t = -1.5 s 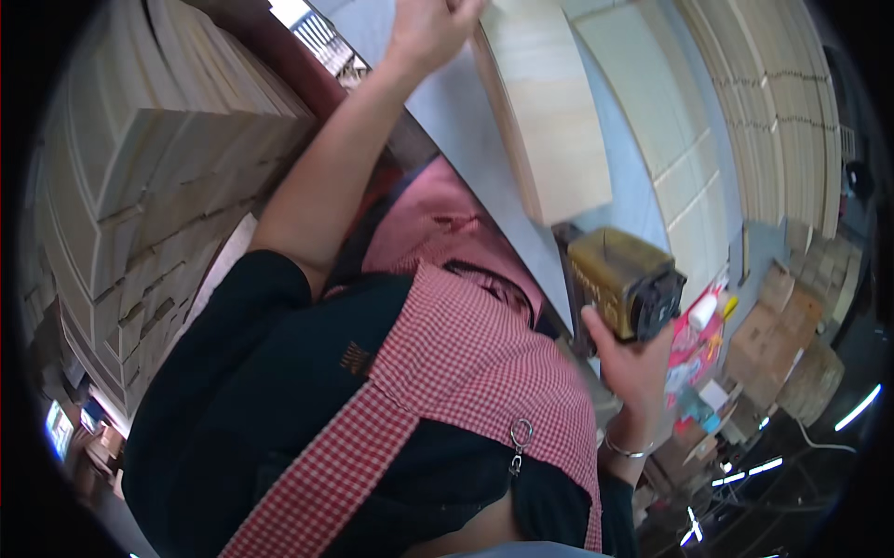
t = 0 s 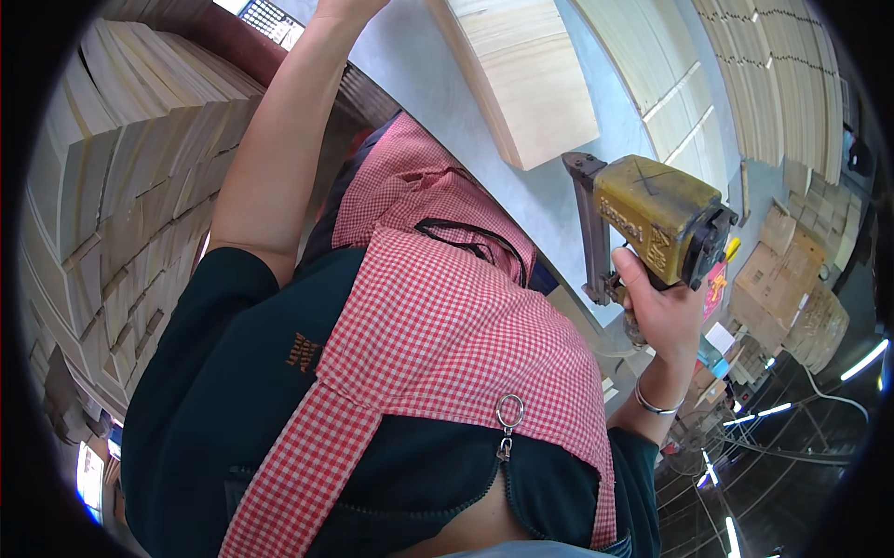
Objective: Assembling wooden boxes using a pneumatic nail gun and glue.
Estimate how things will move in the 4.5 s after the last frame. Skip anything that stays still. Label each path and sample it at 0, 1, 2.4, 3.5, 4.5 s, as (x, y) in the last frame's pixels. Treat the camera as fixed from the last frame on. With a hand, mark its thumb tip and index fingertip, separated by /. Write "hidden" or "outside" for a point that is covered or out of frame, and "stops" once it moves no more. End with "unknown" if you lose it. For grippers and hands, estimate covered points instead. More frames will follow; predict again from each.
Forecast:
yellow pneumatic nail gun: (650, 220) (652, 248) (678, 271) (660, 262) (605, 230)
wooden box with bottom: (517, 70) (517, 71) (561, 122) (588, 138) (572, 126)
left hand: outside (475, 49)/outside (511, 140)/(574, 67) (537, 118)/(578, 75) (486, 135)/(522, 45)
right hand: (615, 255)/(646, 232) (623, 274)/(646, 252) (650, 286)/(655, 284) (626, 278)/(633, 277) (553, 266)/(580, 234)

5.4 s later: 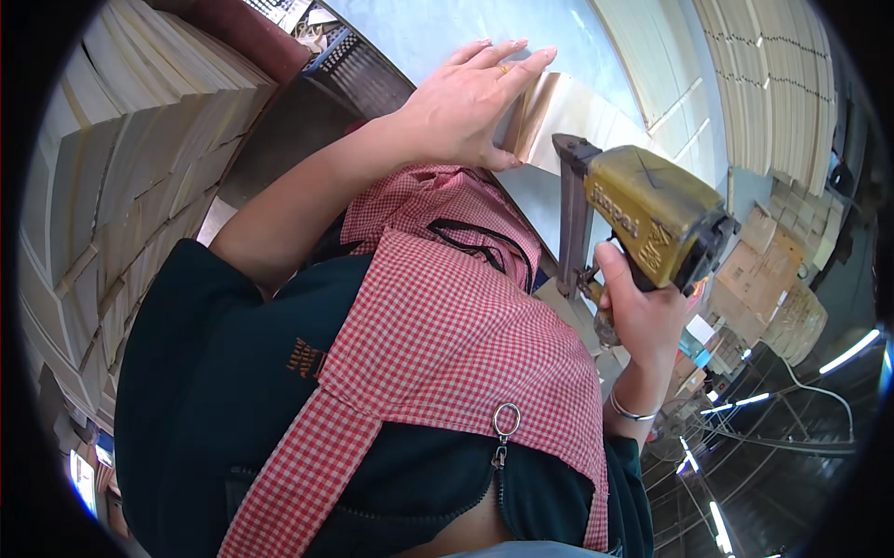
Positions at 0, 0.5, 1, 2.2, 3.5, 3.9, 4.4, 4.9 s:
yellow pneumatic nail gun: (647, 216) (642, 196) (683, 267) (654, 310) stops
wooden box with bottom: (594, 133) (589, 118) (595, 147) (595, 136) (560, 142) (547, 135) (560, 148) (567, 153)
left hand: (509, 143)/(548, 55) (512, 142)/(548, 66) (486, 169)/(510, 162) (464, 157)/(489, 134) (499, 29)/(488, 33) (585, 189)/(610, 161) (592, 224)/(624, 197) (574, 220)/(622, 192)
right hand: (594, 252)/(629, 223) (597, 230)/(627, 202) (649, 277)/(654, 275) (639, 255)/(664, 248) (653, 154)/(626, 169) (636, 184)/(614, 189) (606, 191)/(597, 193) (606, 200)/(595, 201)

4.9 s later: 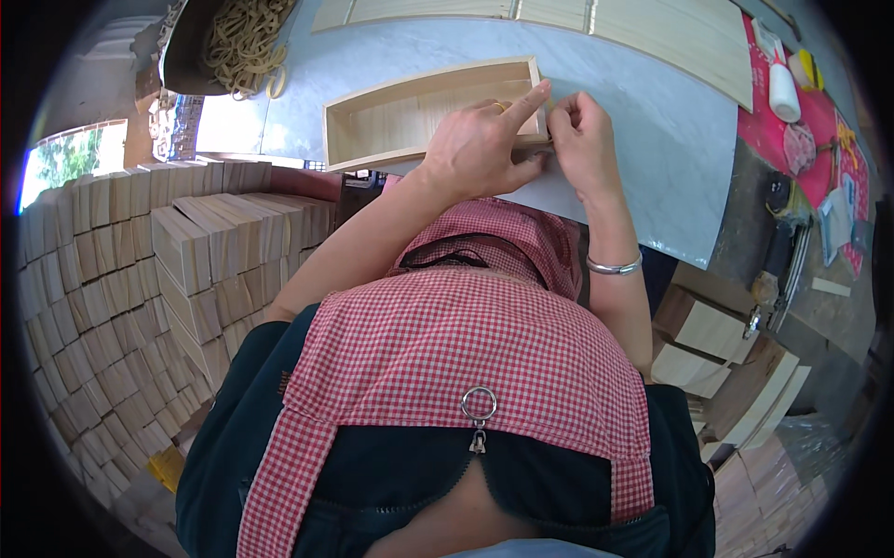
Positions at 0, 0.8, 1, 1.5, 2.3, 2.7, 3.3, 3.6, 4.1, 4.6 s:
wooden box with bottom: (430, 114) (381, 100) (195, 183) (196, 403) (214, 373) (216, 374) hidden hidden hidden hidden
grooved wooden strip folding into a box frame: (482, 11) (482, 11) (482, 11) (482, 11) (482, 11) (482, 11) (498, 1) (514, 19) (503, 27) (537, 10)
left hand: (531, 156)/(540, 88) (411, 190)/(387, 169) (256, 215)/(221, 209) (213, 417)/(208, 413) (223, 397)/(223, 388) (228, 397)/(224, 388) (185, 377)/(176, 381) (296, 135)/(272, 103) (327, 28)/(335, 2) (369, 75)/(382, 60)
right hand: (551, 110)/(551, 121) (474, 68)/(488, 73) (297, 165)/(285, 146) (247, 222)/(239, 211) (200, 234)/(198, 217) (211, 239)/(203, 228) (565, 35)/(574, 8) (654, 112)/(665, 84) (704, 105)/(707, 84) (674, 99)/(681, 85)

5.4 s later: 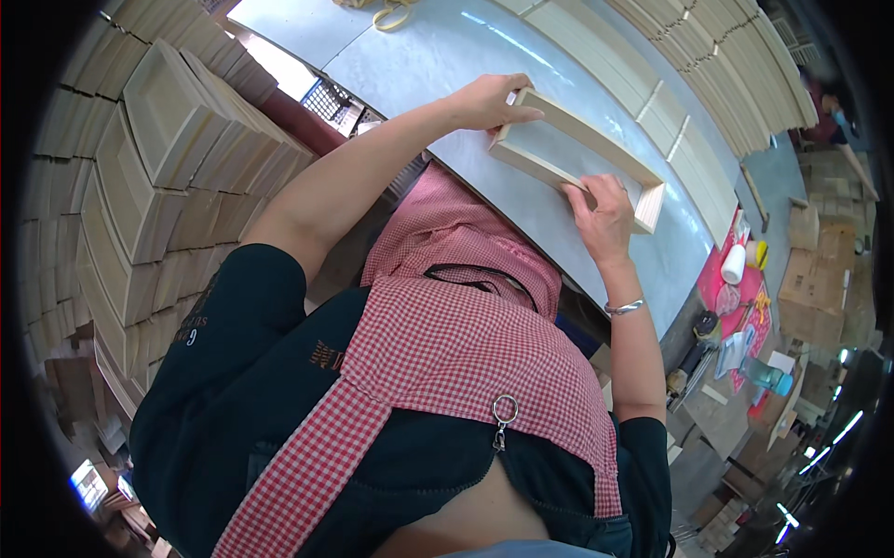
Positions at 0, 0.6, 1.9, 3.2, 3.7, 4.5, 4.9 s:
tan rubber band: hidden hidden (575, 18) (571, 204) (567, 192) (587, 173) (587, 173)
left hand: (535, 116)/(526, 98) (499, 158)/(521, 93) (507, 169)/(528, 102) (489, 158)/(513, 93) (493, 154)/(508, 97) (538, 98)/(528, 83) (530, 108)/(530, 82)
right hand: (568, 189)/(579, 185) (561, 186)/(566, 163) (579, 20)/(578, 21) (628, 253)/(629, 239) (653, 226)/(659, 199) (669, 179)/(671, 180) (653, 167)/(668, 181)

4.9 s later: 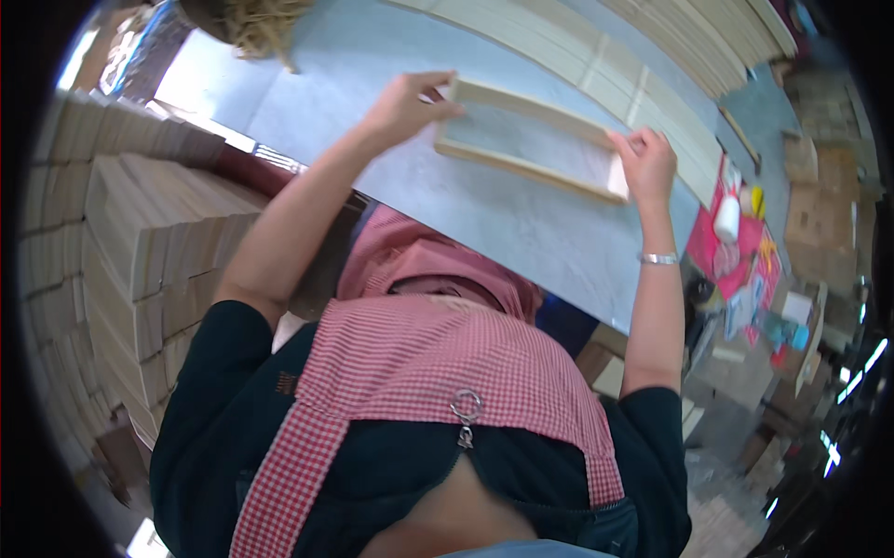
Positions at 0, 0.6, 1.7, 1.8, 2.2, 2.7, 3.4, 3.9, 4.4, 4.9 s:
white glue bottle with red nozzle: (728, 216) (728, 216) hidden hidden hidden (724, 212) (661, 188) (522, 157) (522, 134) (532, 107)
left hand: (454, 110)/(452, 80) (447, 92)/(447, 57) (419, 119)/(426, 115) (418, 120)/(424, 119) (403, 119)/(402, 114) (362, 133)/(366, 121) (509, 210)/(530, 181) (475, 213)/(487, 184) unknown
right hand: (612, 137)/(632, 149) (601, 205)/(614, 184) (605, 208)/(605, 206) (604, 208)/(605, 207) (601, 211)/(607, 198) (718, 225)/(730, 230) (677, 208)/(682, 199) (515, 173)/(551, 137) (513, 150)/(551, 116) (521, 117)/(563, 96)

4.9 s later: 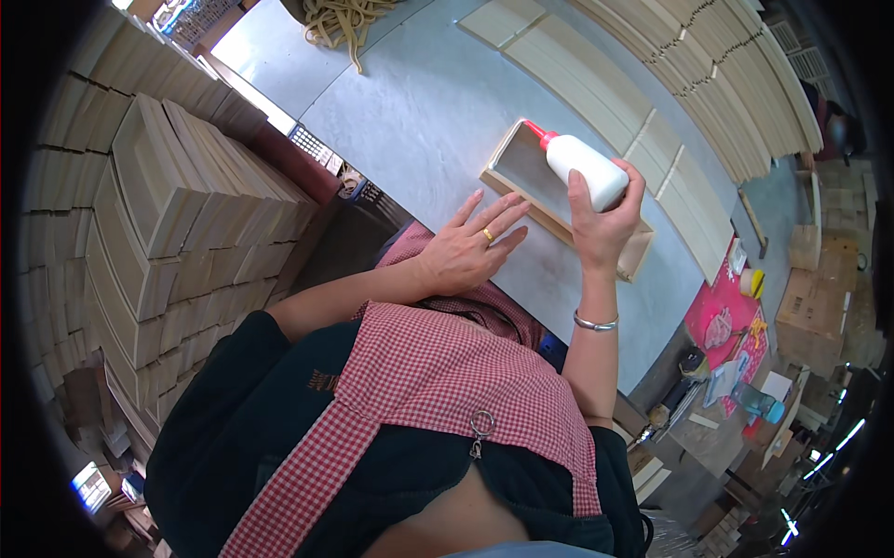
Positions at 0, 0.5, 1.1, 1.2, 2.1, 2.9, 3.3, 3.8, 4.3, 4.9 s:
white glue bottle with red nozzle: (583, 169) (629, 213) (674, 276) (674, 278) (602, 261) (619, 282) (643, 318) (668, 337) (718, 280) (710, 275)
left hand: (502, 253)/(520, 231) (496, 254)/(515, 230) (491, 251)/(511, 224) (490, 251)/(511, 224) (497, 250)/(513, 222) (495, 250)/(511, 222) (489, 247)/(508, 221) (487, 247)/(505, 221) (468, 238)/(491, 217) (456, 223)/(481, 204)
right hand: (573, 177)/(613, 165) (624, 218)/(658, 215) (675, 282)/(700, 286) (676, 284)/(700, 288) (609, 279)/(635, 269) (617, 291)/(648, 286) (648, 327)/(670, 326) (679, 348)/(691, 351) (719, 290)/(722, 302) (600, 424)/(587, 439)

